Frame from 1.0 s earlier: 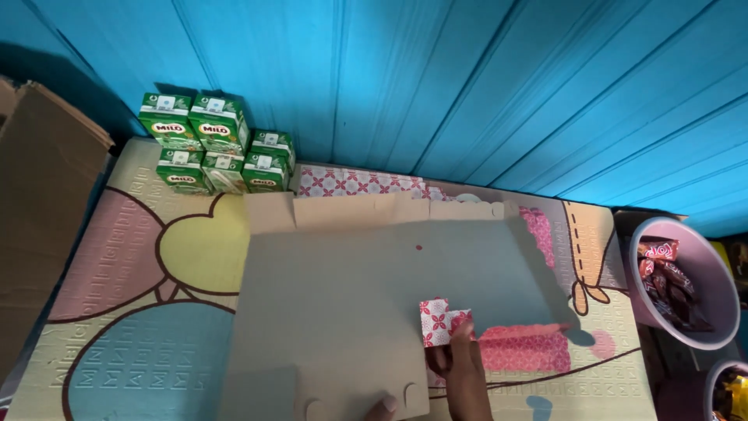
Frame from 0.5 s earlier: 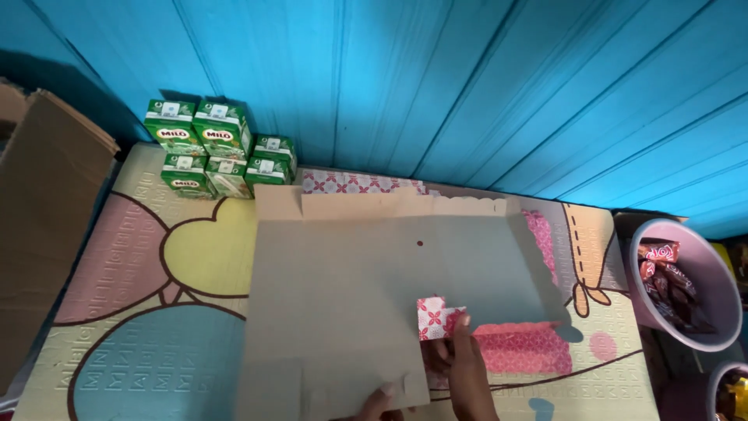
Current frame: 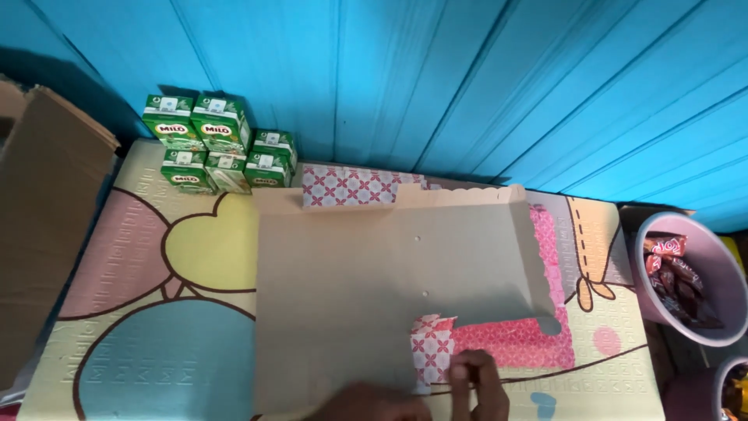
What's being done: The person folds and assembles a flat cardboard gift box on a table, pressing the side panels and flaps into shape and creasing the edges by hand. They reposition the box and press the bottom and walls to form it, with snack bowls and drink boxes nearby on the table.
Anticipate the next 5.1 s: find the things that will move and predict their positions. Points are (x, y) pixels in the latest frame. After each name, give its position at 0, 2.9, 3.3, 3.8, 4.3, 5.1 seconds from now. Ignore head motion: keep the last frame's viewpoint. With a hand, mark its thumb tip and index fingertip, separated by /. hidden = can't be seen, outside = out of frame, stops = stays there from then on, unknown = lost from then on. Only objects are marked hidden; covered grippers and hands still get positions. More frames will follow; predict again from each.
left hand: (402, 418)/(411, 413) (395, 380)/(395, 315) (401, 377)/(399, 307) stops
right hand: (457, 368)/(453, 364) (302, 410)/(311, 401) (410, 362)/(446, 315) (413, 368)/(448, 321) (414, 372)/(450, 324) (405, 357)/(440, 310)

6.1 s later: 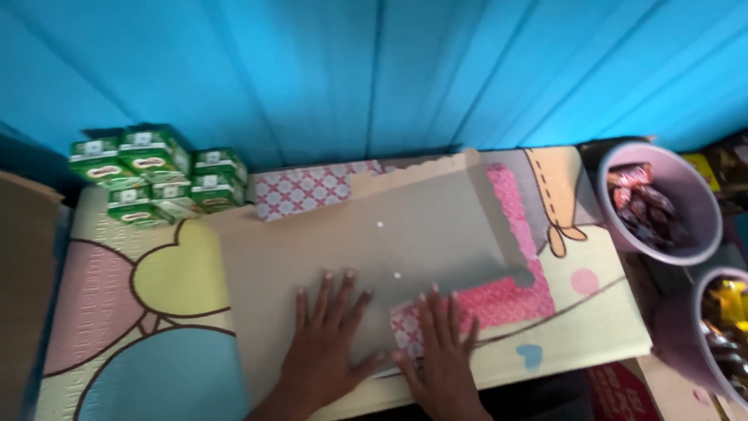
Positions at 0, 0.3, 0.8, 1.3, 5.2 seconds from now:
cardboard gift box with pink patterned flaps: (362, 254) (369, 252) (394, 257) (382, 259) (369, 262)
left hand: (385, 357)/(367, 293) (372, 353)/(367, 296) (407, 328)/(416, 290) (397, 307)/(394, 284) (410, 351)/(413, 304)
right hand: (396, 359)/(423, 304) (461, 387)/(475, 352) outside outside outside/(449, 415)

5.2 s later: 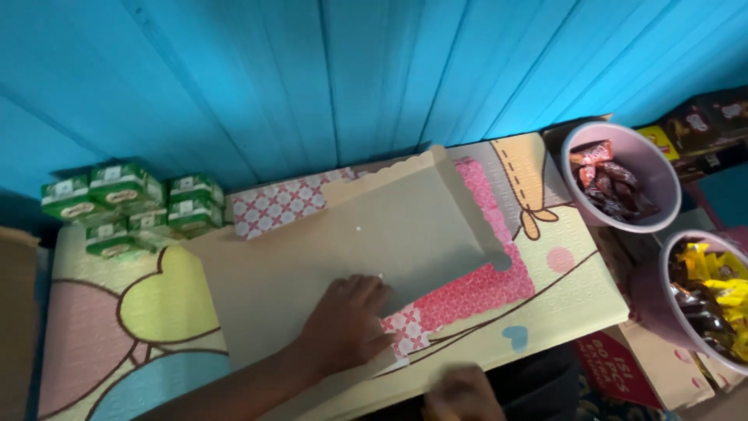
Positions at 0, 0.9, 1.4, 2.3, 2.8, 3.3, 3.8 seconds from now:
small orange snack piece: (430, 414) (392, 391) (375, 380) (350, 325) (352, 331) (359, 348) (379, 372)
left hand: (390, 337)/(388, 294) (372, 333)/(356, 264) (374, 331)/(354, 263) (364, 334)/(355, 267) (365, 334)/(356, 265) (367, 332)/(354, 264) (373, 331)/(356, 263)
right hand: (431, 405)/(434, 393) (365, 368)/(370, 353) (372, 380)/(378, 376) (359, 338)/(357, 331) (359, 340)/(357, 333) (364, 352)/(370, 341) (378, 363)/(384, 358)

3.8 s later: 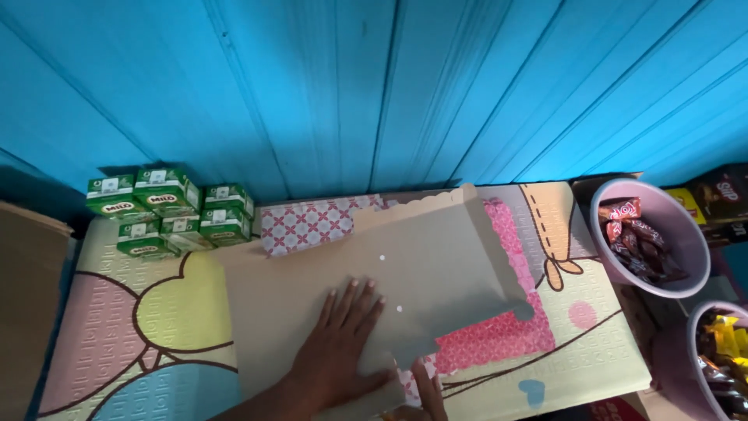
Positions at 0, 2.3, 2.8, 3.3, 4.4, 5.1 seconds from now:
cardboard gift box with pink patterned flaps: (365, 288) (365, 284) (365, 287) (368, 285) (369, 299) (368, 306)
left hand: (391, 373)/(382, 300) (389, 369)/(381, 296) (390, 369)/(379, 299) (388, 367)/(380, 302) (405, 350)/(408, 340) outside/(402, 370)

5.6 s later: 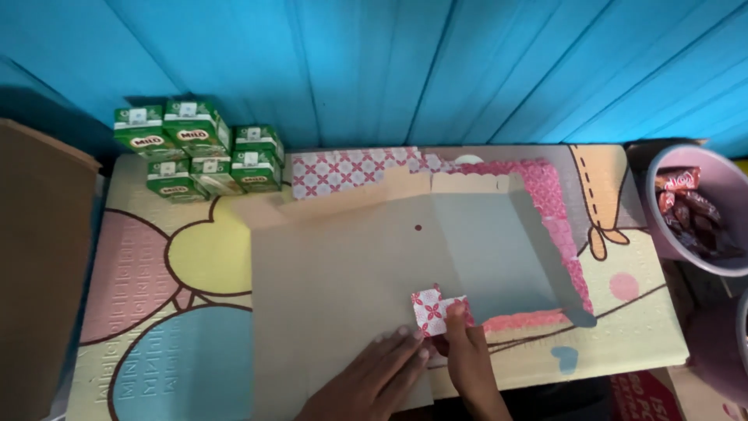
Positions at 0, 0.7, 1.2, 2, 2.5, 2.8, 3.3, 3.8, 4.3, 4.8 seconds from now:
cardboard gift box with pink patterned flaps: (396, 261) (390, 261) (387, 261) (387, 260) (385, 260) (382, 258) (363, 265) (363, 262) stops
left hand: (409, 385)/(423, 351) (408, 376)/(419, 350) (409, 376)/(418, 351) (403, 372)/(411, 352) (399, 378)/(405, 348) (396, 375)/(403, 348) (392, 391)/(400, 345) (423, 383)/(415, 324) (421, 381)/(416, 321) (423, 376)/(413, 316)
right hand: (460, 306)/(432, 333) (451, 304)/(431, 333) (422, 312)/(412, 336) (443, 306)/(413, 342) (451, 302)/(417, 328) (450, 301)/(417, 341) (458, 368)/(481, 323) (440, 345)/(472, 297) (431, 337)/(461, 288) (428, 331)/(454, 284)

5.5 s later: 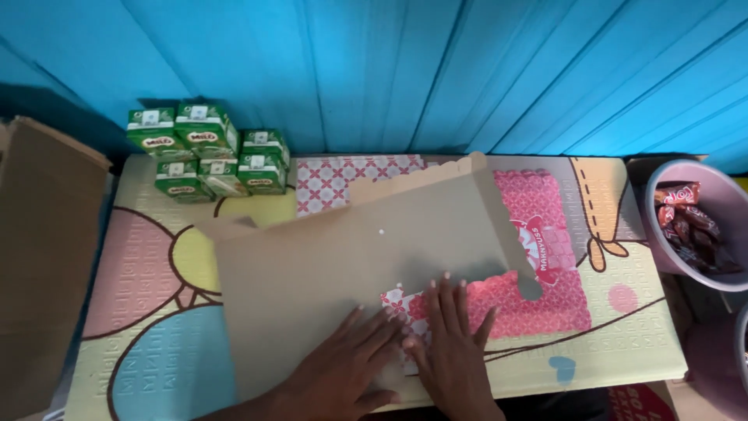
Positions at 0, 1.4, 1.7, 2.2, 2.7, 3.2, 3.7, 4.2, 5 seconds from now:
cardboard gift box with pink patterned flaps: (363, 264) (455, 248) stops
left hand: (395, 396)/(400, 337) (397, 388)/(405, 341) (398, 373)/(409, 328) (402, 372)/(415, 325) (401, 368)/(384, 286) (402, 365)/(383, 285) (399, 363)/(383, 285) (402, 368)/(379, 286) (402, 372)/(379, 283)
right hand: (403, 339)/(432, 288) (538, 383)/(527, 390) (491, 383)/(500, 355) (464, 369)/(462, 334) (458, 364)/(454, 323) (451, 364)/(444, 320) (435, 363)/(430, 321) (425, 363)/(414, 323) (398, 369)/(389, 326)

